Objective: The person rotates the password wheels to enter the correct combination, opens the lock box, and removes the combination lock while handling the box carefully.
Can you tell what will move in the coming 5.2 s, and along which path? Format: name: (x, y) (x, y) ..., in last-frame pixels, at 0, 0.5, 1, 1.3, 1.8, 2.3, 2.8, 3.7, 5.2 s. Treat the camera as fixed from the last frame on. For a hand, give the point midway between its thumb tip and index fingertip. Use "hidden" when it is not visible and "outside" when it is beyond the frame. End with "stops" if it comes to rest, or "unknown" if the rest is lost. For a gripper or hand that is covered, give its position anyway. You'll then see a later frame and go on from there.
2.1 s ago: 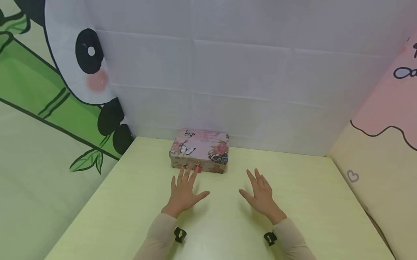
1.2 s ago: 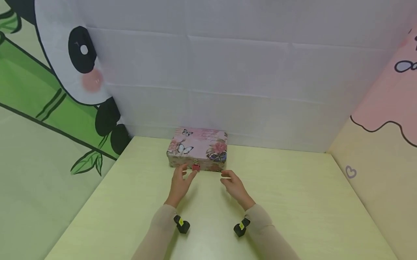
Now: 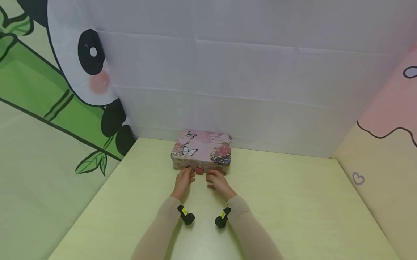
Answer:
left hand: (186, 168) (187, 168) (188, 169) (189, 170) (191, 171) stops

